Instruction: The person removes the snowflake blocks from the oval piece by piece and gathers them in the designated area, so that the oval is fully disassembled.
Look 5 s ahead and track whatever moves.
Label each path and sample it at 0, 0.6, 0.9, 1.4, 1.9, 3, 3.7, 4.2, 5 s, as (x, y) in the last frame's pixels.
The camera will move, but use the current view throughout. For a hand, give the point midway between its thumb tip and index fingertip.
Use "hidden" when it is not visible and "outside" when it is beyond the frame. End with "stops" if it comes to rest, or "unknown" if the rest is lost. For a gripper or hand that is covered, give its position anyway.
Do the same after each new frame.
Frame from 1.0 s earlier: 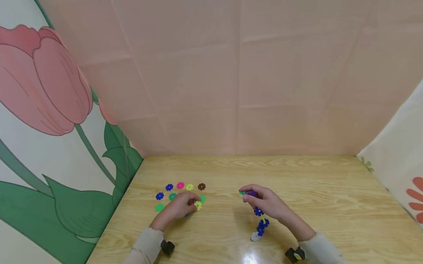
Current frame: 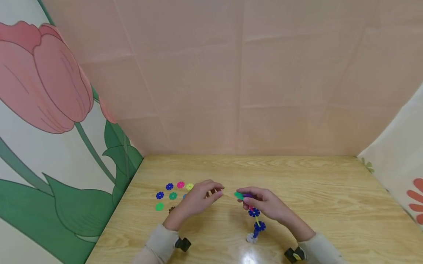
teal green snowflake block: (239, 196) (237, 195) (238, 194) (236, 194) (235, 192) (215, 182) stops
purple snowflake block: (248, 196) (246, 195) (246, 194) (246, 194) (248, 192) (241, 190) (242, 190) (238, 190) (237, 192)
pink snowflake block: (251, 208) (251, 207) (251, 208) (250, 205) hidden (244, 197) stops
dark blue snowflake block: (254, 212) (254, 209) (255, 209) (254, 209) (256, 207) (251, 206) (253, 205) (252, 197) (251, 198)
dark blue snowflake block: (260, 226) (262, 220) (262, 221) (263, 220) (264, 217) (262, 216) stops
dark blue snowflake block: (256, 233) (258, 226) (258, 227) (260, 227) (262, 223) (263, 224) (265, 223) (263, 220) (266, 219)
white snowflake block: (251, 238) (254, 231) (255, 230) (256, 231) (259, 227) (262, 231) (264, 231) (263, 227) (266, 226)
left hand: (232, 192) (247, 197) (248, 195) (248, 195) (246, 193) (225, 183) (224, 180) (242, 183) (246, 194)

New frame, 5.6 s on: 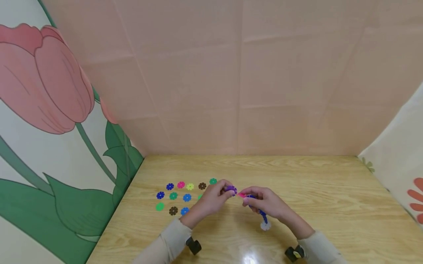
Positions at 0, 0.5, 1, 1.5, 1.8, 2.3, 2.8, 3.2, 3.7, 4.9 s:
purple snowflake block: (231, 190) (217, 188) (211, 190) (213, 193) stops
pink snowflake block: (243, 195) (243, 194) (242, 194) (241, 195) (239, 196) (238, 197) (236, 198) (236, 196) (220, 200) hidden
left hand: (242, 190) (226, 189) (221, 191) (221, 189) (232, 191) (247, 198) (249, 200) (248, 198) (232, 201) (235, 199)

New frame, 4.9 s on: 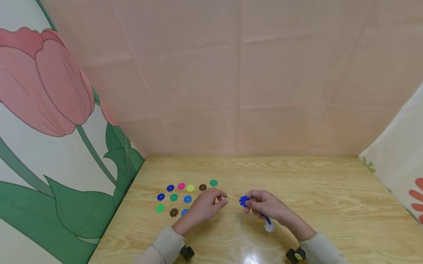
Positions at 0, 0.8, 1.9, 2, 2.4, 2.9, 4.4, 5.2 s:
dark blue snowflake block: (245, 201) (244, 204) (221, 208) (219, 210) (210, 214) stops
yellow snowflake block: hidden hidden (252, 201) (252, 201) (249, 198) (243, 197) (226, 189) (199, 178)
dark blue snowflake block: hidden hidden (259, 216) (260, 216) (256, 201) (252, 199) (248, 195) (253, 190)
dark blue snowflake block: (268, 221) (265, 223) (261, 220) (262, 220) (260, 213) (255, 210) hidden hidden
white snowflake block: (270, 227) (266, 228) (264, 228) (266, 226) (266, 219) (260, 215) hidden (263, 207)
left hand: (236, 200) (249, 206) (226, 209) (223, 211) (215, 215) (219, 209) (234, 190) (206, 177)
right hand: (252, 204) (250, 210) (254, 206) (254, 206) (254, 200) (252, 198) (254, 200) (258, 197)

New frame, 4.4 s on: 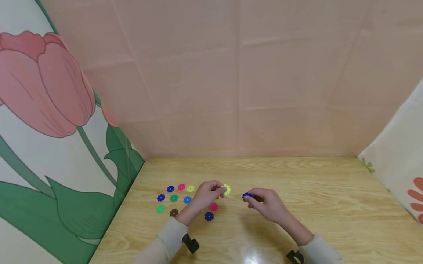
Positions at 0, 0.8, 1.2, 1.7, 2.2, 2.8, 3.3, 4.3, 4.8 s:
yellow snowflake block: (226, 189) (199, 179) stops
dark blue snowflake block: (248, 195) (253, 191) (251, 192) (244, 193) (238, 195) (236, 195) (217, 183) (189, 176) (188, 178)
dark blue snowflake block: hidden hidden (255, 197) (250, 197) (247, 197) (245, 197) (246, 194) (243, 191) (241, 194)
white snowflake block: hidden (263, 207) (262, 209) (259, 204) (256, 199) (254, 198) (255, 195) (252, 192) (249, 194)
left hand: (234, 190) (206, 177) (206, 175) (236, 181) (246, 197) (248, 197) (226, 184) (197, 175) (195, 175)
right hand: (253, 200) (257, 197) (256, 201) (253, 200) (251, 198) (250, 199) (251, 194) (252, 189) (250, 193)

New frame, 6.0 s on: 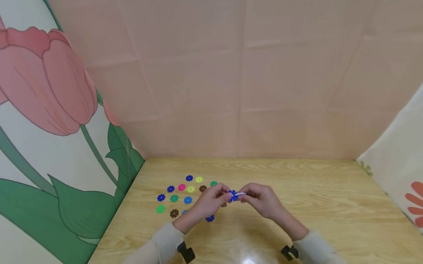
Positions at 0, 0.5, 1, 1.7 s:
dark blue snowflake block: (233, 196) (219, 198) (202, 218) (198, 226)
white snowflake block: (241, 194) (235, 186) (225, 174) (214, 172)
left hand: (239, 194) (226, 197) (209, 216) (206, 226)
right hand: (247, 197) (240, 187) (233, 173) (223, 172)

